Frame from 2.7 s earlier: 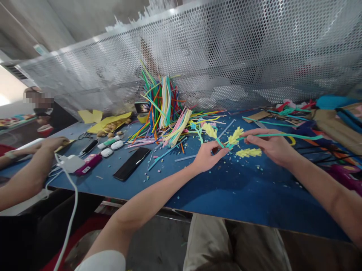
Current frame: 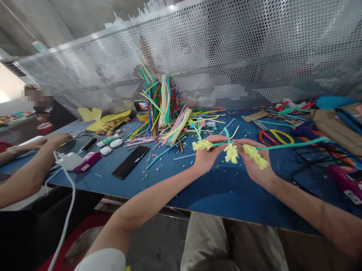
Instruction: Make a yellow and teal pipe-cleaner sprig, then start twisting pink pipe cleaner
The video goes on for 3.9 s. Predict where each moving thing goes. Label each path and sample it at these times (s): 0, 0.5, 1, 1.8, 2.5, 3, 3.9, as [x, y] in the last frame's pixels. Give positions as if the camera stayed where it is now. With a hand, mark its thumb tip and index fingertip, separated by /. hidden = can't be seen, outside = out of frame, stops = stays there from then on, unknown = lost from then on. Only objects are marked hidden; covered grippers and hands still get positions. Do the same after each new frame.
left hand: [227, 145]/[227, 141] [229, 146]/[225, 154] [230, 146]/[227, 156] [228, 148]/[226, 147] [227, 148]/[225, 145] [229, 148]/[225, 149] [228, 148]/[225, 149]
right hand: [233, 149]/[234, 143] [235, 147]/[234, 146] [237, 148]/[233, 148] [234, 148]/[237, 151] [233, 147]/[235, 147] [234, 149]/[235, 150] [234, 147]/[233, 149]

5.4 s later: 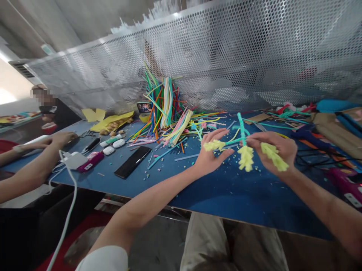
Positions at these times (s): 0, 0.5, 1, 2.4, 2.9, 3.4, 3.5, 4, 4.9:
yellow and teal pipe-cleaner sprig: [244, 142] [233, 152] [233, 152] [233, 146] [229, 142] [230, 143] stops
left hand: [233, 152]/[230, 134] [226, 154]/[232, 149] [222, 151]/[232, 149] [228, 148]/[230, 145] [228, 144]/[225, 145] [228, 145]/[225, 151] [229, 145]/[225, 151] [230, 145]/[225, 154] [230, 145]/[227, 151]

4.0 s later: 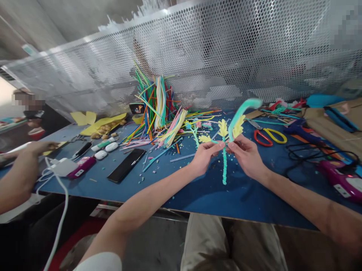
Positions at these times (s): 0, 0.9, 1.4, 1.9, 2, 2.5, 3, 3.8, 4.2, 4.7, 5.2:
left hand: [224, 144]/[220, 153] [224, 144]/[222, 150] [223, 143]/[221, 147] [221, 141]/[219, 145] [221, 141]/[219, 145] [221, 143]/[220, 145] [224, 146]/[222, 149] [221, 146]/[219, 146] [221, 147]/[220, 145] [223, 145]/[223, 148] unknown

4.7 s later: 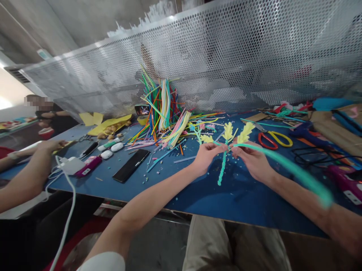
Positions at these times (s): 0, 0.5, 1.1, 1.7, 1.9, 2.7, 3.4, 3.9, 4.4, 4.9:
yellow and teal pipe-cleaner sprig: [227, 146] [225, 145] [225, 145] [227, 146] [228, 147] [227, 149] [229, 158] [226, 149] stops
right hand: [233, 149]/[233, 150] [238, 148]/[234, 149] [235, 150]/[229, 147] [233, 153]/[232, 149] [237, 152]/[235, 150] [237, 154]/[232, 151] [241, 162]/[242, 167] [237, 152]/[240, 152] [232, 152]/[231, 149] [231, 151]/[233, 153]

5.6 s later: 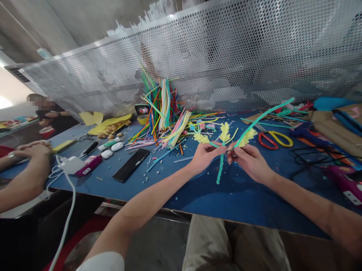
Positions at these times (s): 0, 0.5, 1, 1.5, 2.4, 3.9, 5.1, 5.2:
yellow and teal pipe-cleaner sprig: [224, 147] [223, 145] [224, 146] [222, 147] [209, 136] [220, 148] [223, 152] [223, 152]
left hand: [227, 149]/[226, 151] [224, 147]/[222, 148] [225, 148]/[223, 151] [229, 151]/[225, 151] [216, 135]/[216, 139] [225, 150]/[223, 151] [224, 154]/[224, 151] [224, 153]/[225, 150]
right hand: [236, 149]/[231, 151] [234, 149]/[232, 148] [237, 147]/[236, 151] [234, 151]/[231, 147] [247, 150]/[239, 148] [238, 153]/[233, 150] [237, 152]/[235, 152] [237, 153]/[235, 152]

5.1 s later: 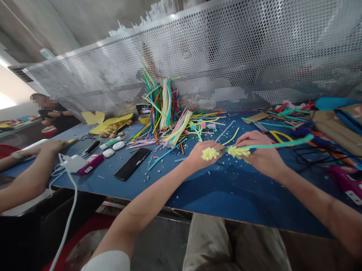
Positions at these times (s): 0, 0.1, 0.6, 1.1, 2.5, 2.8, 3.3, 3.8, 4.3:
yellow and teal pipe-cleaner sprig: [224, 151] [224, 151] [220, 144] [219, 144] [217, 144] [219, 145] [222, 151] [223, 153] [224, 154]
left hand: [225, 153]/[225, 151] [225, 152]/[226, 150] [226, 144]/[226, 148] [226, 144]/[226, 155] [226, 143]/[226, 152] [226, 144]/[226, 153] [230, 155]/[226, 162] [230, 158]/[225, 166] [231, 161]/[225, 168]
right hand: [238, 152]/[236, 151] [238, 152]/[236, 151] [238, 150]/[231, 148] [239, 146]/[237, 145] [236, 153]/[229, 150] [237, 147]/[235, 146] [235, 155]/[232, 153] [234, 160]/[230, 159] [234, 158]/[234, 159]

